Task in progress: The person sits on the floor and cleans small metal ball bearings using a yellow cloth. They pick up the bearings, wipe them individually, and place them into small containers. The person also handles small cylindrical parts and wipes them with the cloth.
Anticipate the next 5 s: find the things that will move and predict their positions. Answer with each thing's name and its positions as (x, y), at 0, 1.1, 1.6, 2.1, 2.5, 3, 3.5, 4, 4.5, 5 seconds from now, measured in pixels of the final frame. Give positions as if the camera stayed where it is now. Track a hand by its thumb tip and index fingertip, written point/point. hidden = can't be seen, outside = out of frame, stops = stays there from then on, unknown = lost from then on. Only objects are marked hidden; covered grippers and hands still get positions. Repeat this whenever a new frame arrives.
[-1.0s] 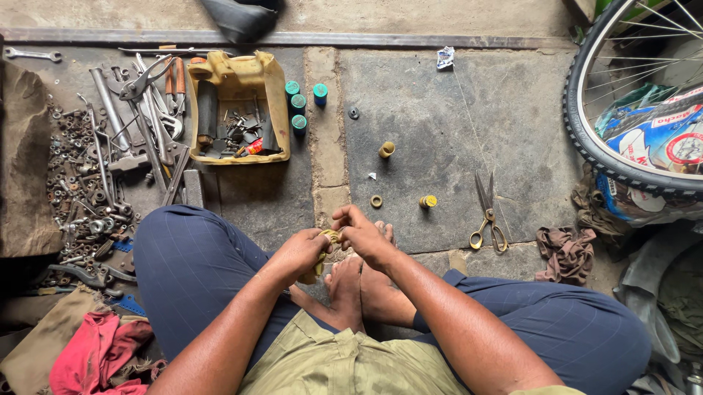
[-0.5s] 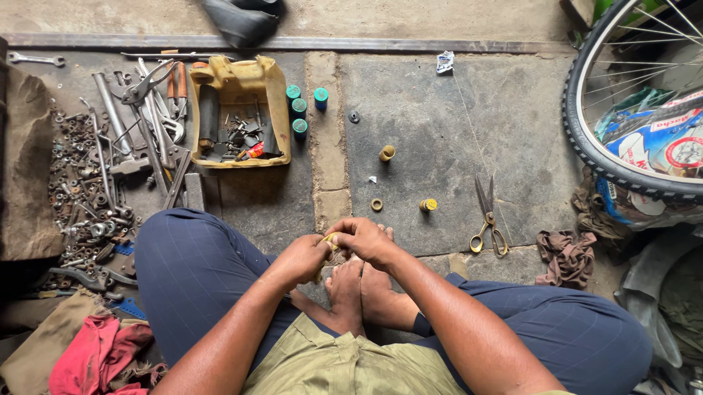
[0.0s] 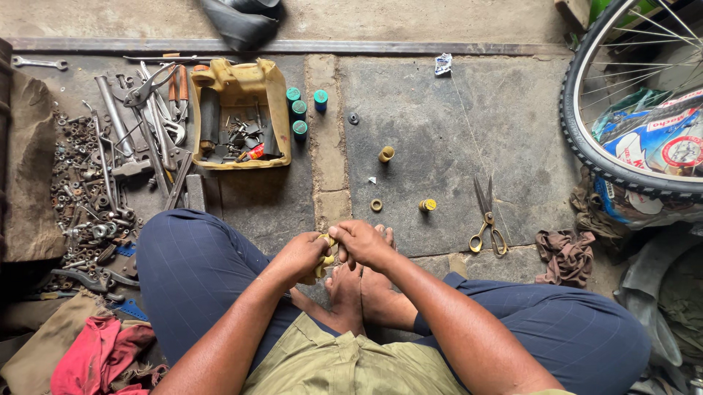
yellow cloth: (327, 251) (326, 249) (328, 253) (327, 249) (327, 248) (337, 264) (327, 260) (322, 258) (324, 253) (325, 253)
left hand: (326, 241)/(329, 254) (328, 246)/(331, 259) (329, 242)/(330, 258) (325, 243)/(328, 256) (327, 243)/(328, 259) (339, 249)/(345, 256) (332, 244)/(330, 261) (325, 245)/(329, 257) stops

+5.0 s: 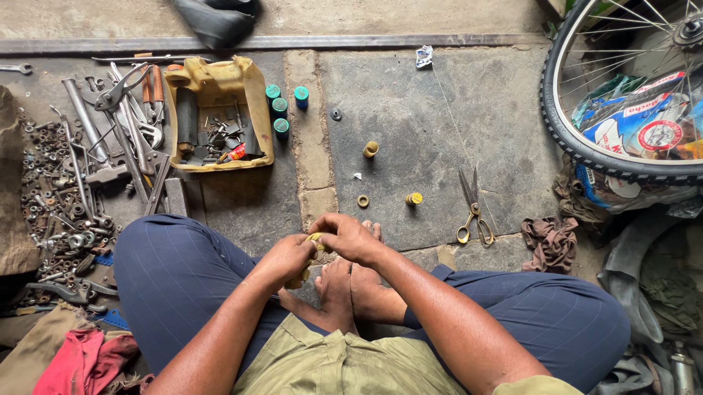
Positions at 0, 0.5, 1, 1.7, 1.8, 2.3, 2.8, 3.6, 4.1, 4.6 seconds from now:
yellow cloth: (311, 250) (311, 246) (320, 220) (325, 221) (327, 225) (343, 228) (342, 217) (310, 190) (329, 203) (338, 231)
left hand: (309, 244)/(314, 257) (310, 241)/(315, 255) (312, 206)/(325, 209) (313, 186)/(324, 204) (316, 186)/(325, 206) (338, 211)/(346, 220) (332, 191)/(350, 215) (279, 174)/(324, 174) (316, 187)/(345, 191) (310, 185)/(360, 204)
right hand: (318, 237)/(310, 232) (322, 232)/(316, 229) (318, 224)/(322, 207) (324, 214)/(334, 215) (330, 207)/(339, 214) (332, 192)/(347, 200) (326, 174)/(342, 177) (306, 222)/(313, 215) (298, 262)/(292, 247) (347, 212)/(341, 189)

